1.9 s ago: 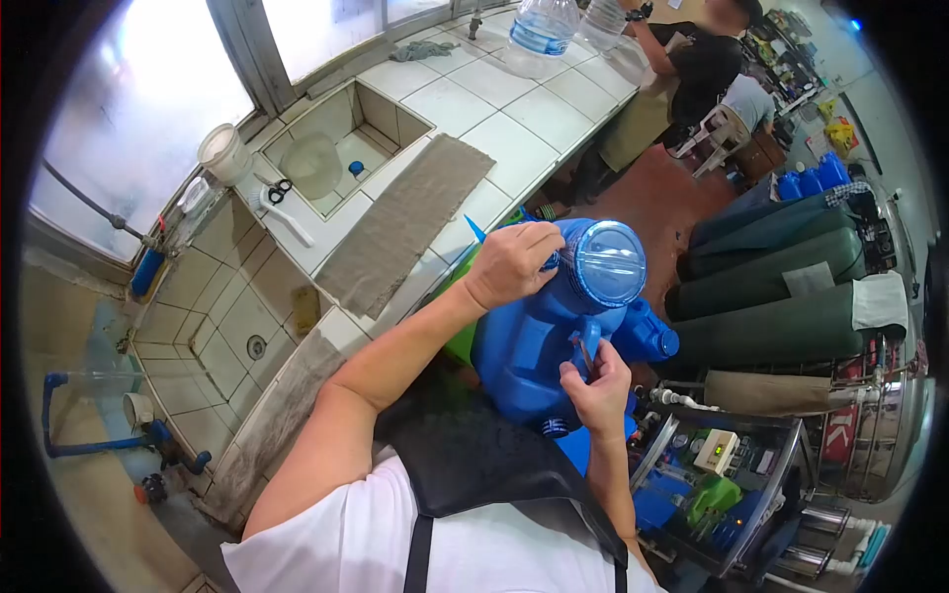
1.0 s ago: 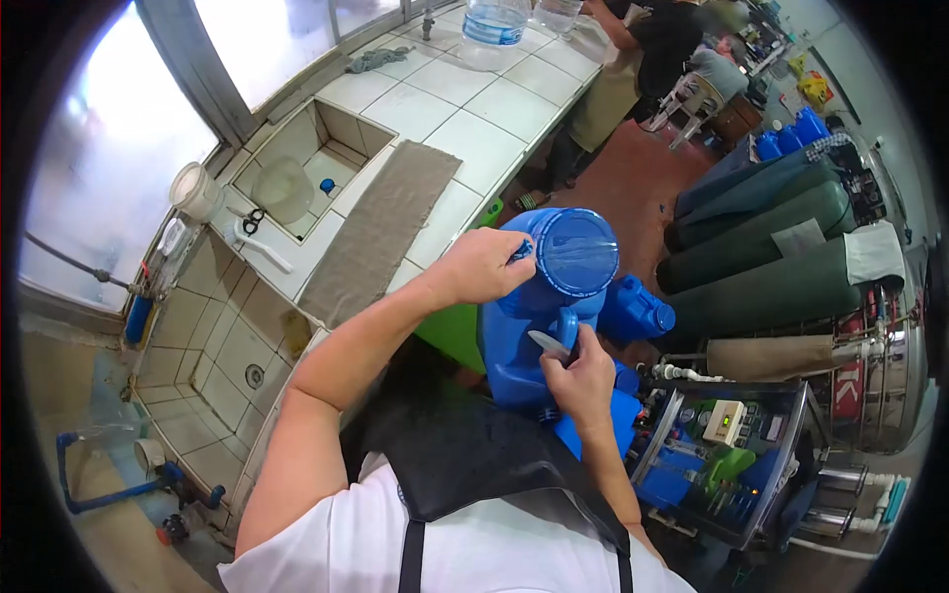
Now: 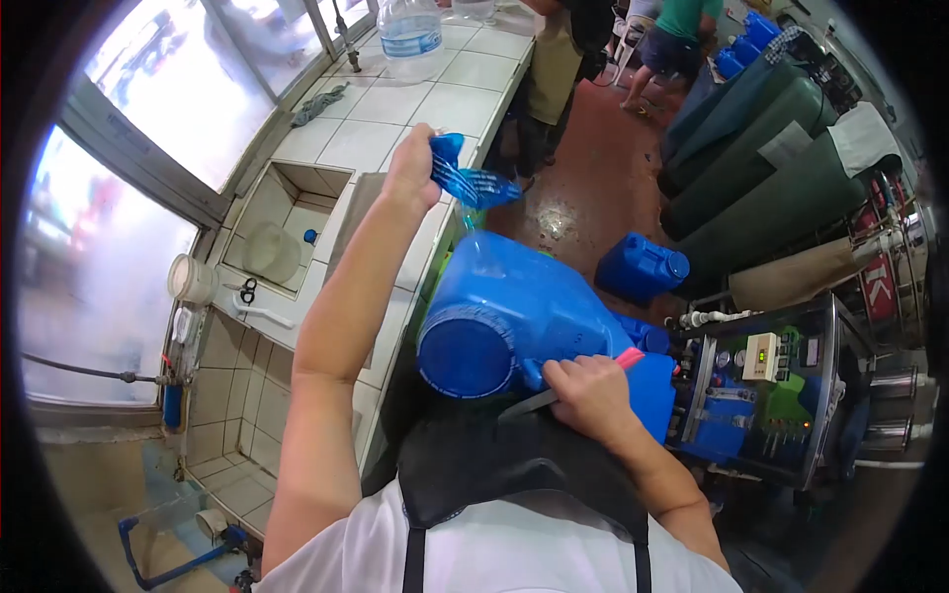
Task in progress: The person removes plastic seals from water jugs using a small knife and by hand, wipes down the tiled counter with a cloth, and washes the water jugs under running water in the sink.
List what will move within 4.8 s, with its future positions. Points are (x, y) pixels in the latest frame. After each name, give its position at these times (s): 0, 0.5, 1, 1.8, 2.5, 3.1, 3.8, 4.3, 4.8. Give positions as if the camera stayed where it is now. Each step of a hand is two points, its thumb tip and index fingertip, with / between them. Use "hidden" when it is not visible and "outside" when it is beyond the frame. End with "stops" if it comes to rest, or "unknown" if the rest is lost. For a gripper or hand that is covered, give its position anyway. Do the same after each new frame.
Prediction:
blue water jug with red tap: (519, 314) (542, 321) (575, 336) (578, 323) (395, 160) (300, 199) (312, 187) (311, 181) (291, 195)
small knife with pink handle: (571, 387) (600, 400) (634, 371) (658, 354) (489, 71) (322, 73) (315, 182) (314, 183) (313, 55)
bunch of torn blue and clear plastic seals: (464, 175) (368, 200) (428, 281) (440, 302) (220, 286) (227, 109) (226, 108) (223, 108) (177, 119)
left hand: (434, 127)/(441, 133) (374, 150)/(377, 162) (420, 289)/(425, 283) (459, 300)/(432, 308) (206, 243)/(207, 236) (255, 106)/(234, 88) (259, 107)/(242, 90) (255, 105)/(240, 88) (203, 95)/(201, 96)
right hand: (558, 389)/(559, 382) (598, 393)/(605, 391) (619, 369)/(628, 374) (636, 345)/(641, 347) (478, 99)/(467, 71) (298, 88)/(269, 49) (316, 191)/(335, 184) (312, 192)/(333, 183) (278, 83)/(306, 58)

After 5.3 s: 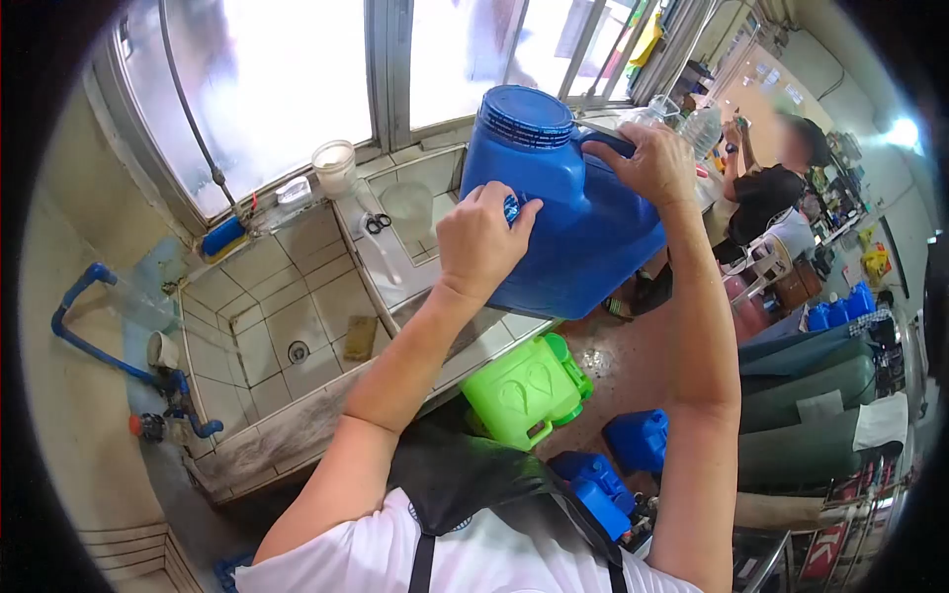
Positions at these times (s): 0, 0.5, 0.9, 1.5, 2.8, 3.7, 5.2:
small knife with pink handle: (630, 144) (633, 151) (636, 157) (634, 158) (636, 147) (639, 150) (549, 210)
bunch of torn blue and clear plastic seals: (510, 209) (500, 183) (495, 190) (490, 190) (460, 250) (405, 245) hidden
left hand: (538, 208)/(510, 205) (529, 181)/(514, 188) (522, 188)/(505, 190) (513, 186)/(504, 193) (478, 222)/(478, 244) (433, 240)/(419, 241) unknown
right hand: (589, 149)/(626, 143) (598, 146)/(640, 152) (595, 149)/(637, 152) (596, 149)/(639, 157) (597, 141)/(637, 147) (599, 142)/(639, 149) (555, 220)/(553, 206)

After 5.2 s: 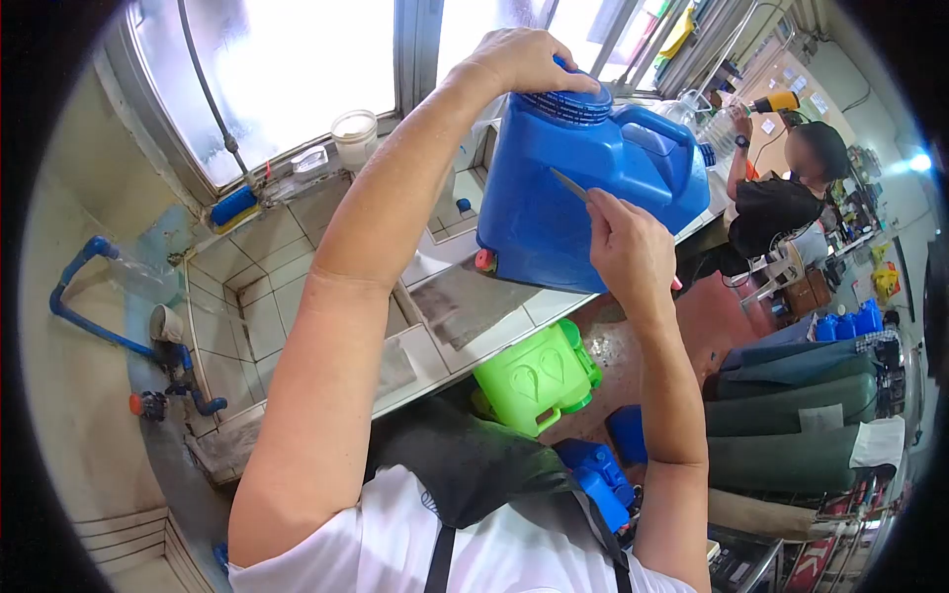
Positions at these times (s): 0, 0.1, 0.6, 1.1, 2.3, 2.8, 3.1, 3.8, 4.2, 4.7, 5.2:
small knife with pink handle: (590, 199) (589, 197) (579, 197) (580, 192) (597, 195) (673, 131) (672, 130) (678, 133) (676, 132) (679, 133) (676, 147)
bunch of torn blue and clear plastic seals: hidden (561, 64) (558, 64) (562, 66) (549, 62) (410, 76) (466, 283) (517, 242) (480, 314) (364, 339) (357, 289)
right hand: (595, 209)/(594, 194) (595, 207)/(594, 195) (587, 205)/(584, 195) (583, 200)/(583, 192) (584, 197)/(601, 189) (646, 112)/(664, 123) (646, 110)/(670, 127) (649, 118)/(669, 124) (651, 115)/(670, 124) (652, 117)/(672, 122) (653, 165)/(669, 141)

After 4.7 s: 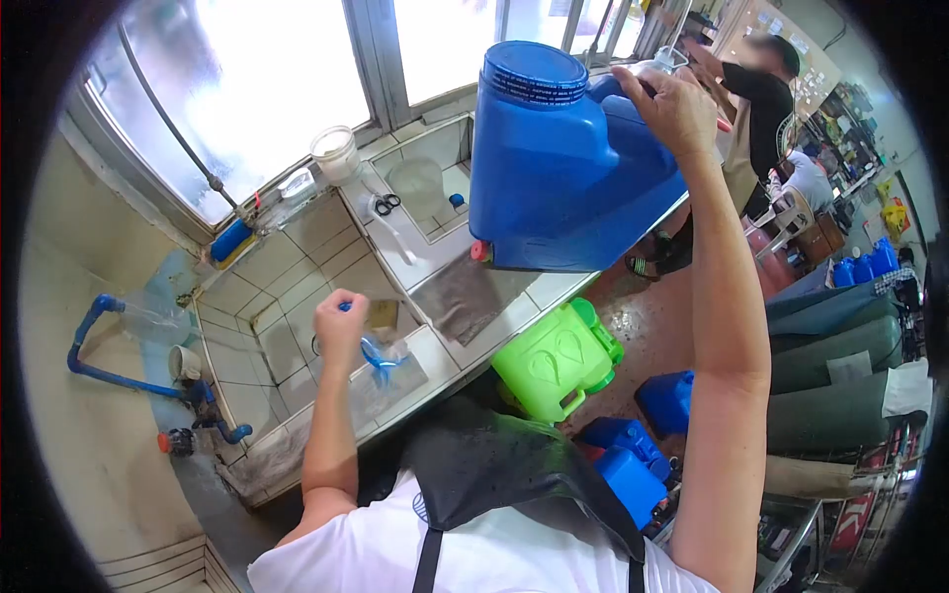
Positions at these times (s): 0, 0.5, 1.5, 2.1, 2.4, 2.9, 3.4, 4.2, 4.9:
blue water jug with red tap: (571, 170) (569, 182) (761, 385) (726, 396) (708, 403) (713, 395) (713, 395) hidden hidden
bright blue water jug: (664, 405) (664, 405) (664, 405) (664, 405) (664, 405) (664, 405) (663, 402) (697, 379) (597, 195)
small knife with pink handle: (649, 89) (646, 103) hidden (661, 421) (649, 430) (662, 426) (674, 391) (683, 345) (689, 161)
bunch of torn blue and clear plastic seals: (371, 348) (354, 301) (648, 227) (603, 226) (605, 216) (604, 214) (602, 213) (616, 239) (483, 155)
left hand: (360, 298)/(357, 304) (327, 263)/(327, 276) (670, 214)/(668, 209) (622, 218)/(613, 211) (618, 213)/(607, 206) (615, 209)/(603, 203) (613, 210)/(600, 202) (643, 229)/(633, 221) (577, 131)/(524, 65)
right hand: (617, 78)/(641, 80) (626, 127)/(637, 99) (731, 386)/(728, 391) (684, 409)/(677, 415) (668, 415)/(661, 422) (683, 413)/(678, 420) (683, 378)/(681, 385) (744, 377)/(750, 383) (678, 183)/(678, 173)

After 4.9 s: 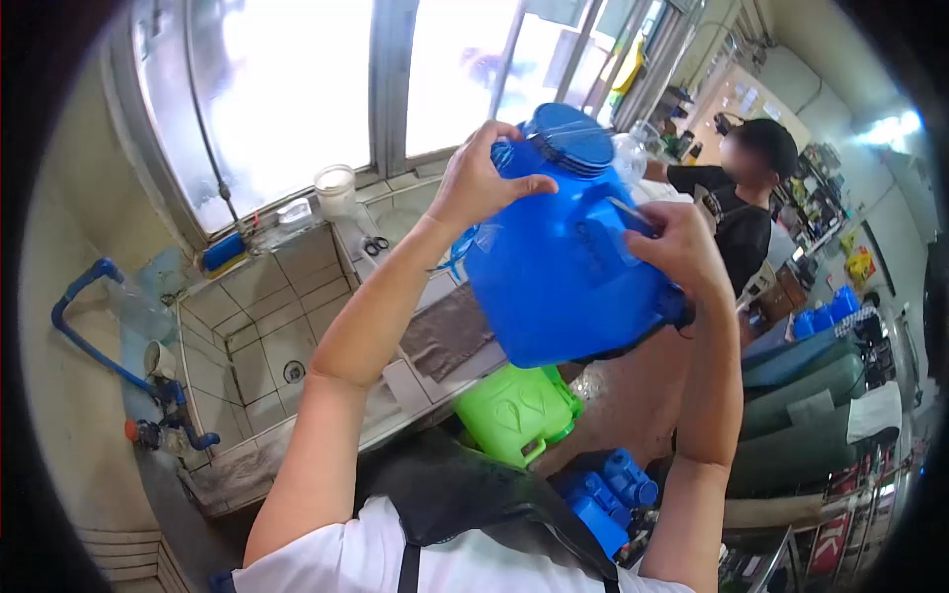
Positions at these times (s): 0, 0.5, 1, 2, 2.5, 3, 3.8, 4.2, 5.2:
bright blue water jug: (566, 252) (529, 252) (531, 256) (519, 242) (499, 262) (513, 266) stops
small knife with pink handle: (645, 221) (594, 180) (593, 184) (574, 172) (593, 207) (627, 211) (643, 187) (638, 187) (628, 176)
bunch of torn blue and clear plastic seals: (477, 208) (466, 159) (479, 172) (311, 276) (363, 206) (476, 169) (483, 169) (471, 167) (525, 143)
left hand: (556, 194)/(519, 136) (511, 158)/(461, 140) (505, 158)/(482, 166) (329, 235)/(315, 237) (388, 178)/(373, 183) (504, 166)/(520, 168) (507, 170)/(502, 180) (495, 168)/(489, 181) (523, 163)/(502, 157)
right hand: (634, 238)/(636, 231) (580, 205)/(580, 193) (574, 200)/(584, 195) (575, 192)/(573, 166) (586, 189)/(571, 162) (601, 199)/(596, 170) (596, 196)/(595, 171) (587, 186)/(593, 171) (580, 188)/(579, 162)

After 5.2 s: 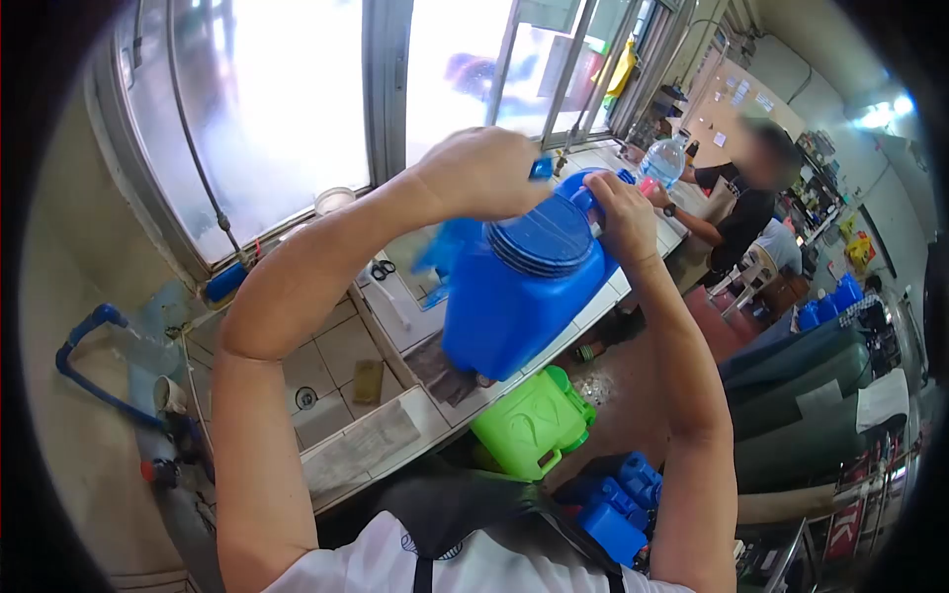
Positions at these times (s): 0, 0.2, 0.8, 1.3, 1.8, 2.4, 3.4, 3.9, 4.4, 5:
bright blue water jug: (522, 285) (519, 271) (507, 257) (520, 275) (533, 261) (543, 280) (537, 268) (544, 268) (527, 277) (529, 279)
small knife with pink handle: (638, 193) (608, 185) (584, 198) (617, 208) (634, 204) (654, 218) (663, 244) (584, 150) (635, 220) (619, 214)
bunch of torn blue and clear plastic seals: (537, 169) (507, 178) (335, 237) (507, 240) (366, 226) (461, 226) (455, 161) (456, 167) stops
left hand: (537, 191)/(514, 184) (591, 139)/(551, 128) (393, 221)/(348, 204) (522, 228)/(527, 227) (413, 184)/(422, 183) (507, 220)/(487, 228) (508, 143)/(454, 130) (498, 175)/(474, 172) (491, 180)/(476, 165) (495, 175)/(482, 163)
right hand: (589, 207)/(588, 181) (568, 192)/(568, 177) (570, 188)/(571, 171) (585, 199)/(586, 180) (616, 192)/(612, 170) (623, 214)/(621, 186) (582, 212)/(605, 190) (555, 162)/(600, 178) (522, 171)/(531, 166) (528, 175)/(511, 152)

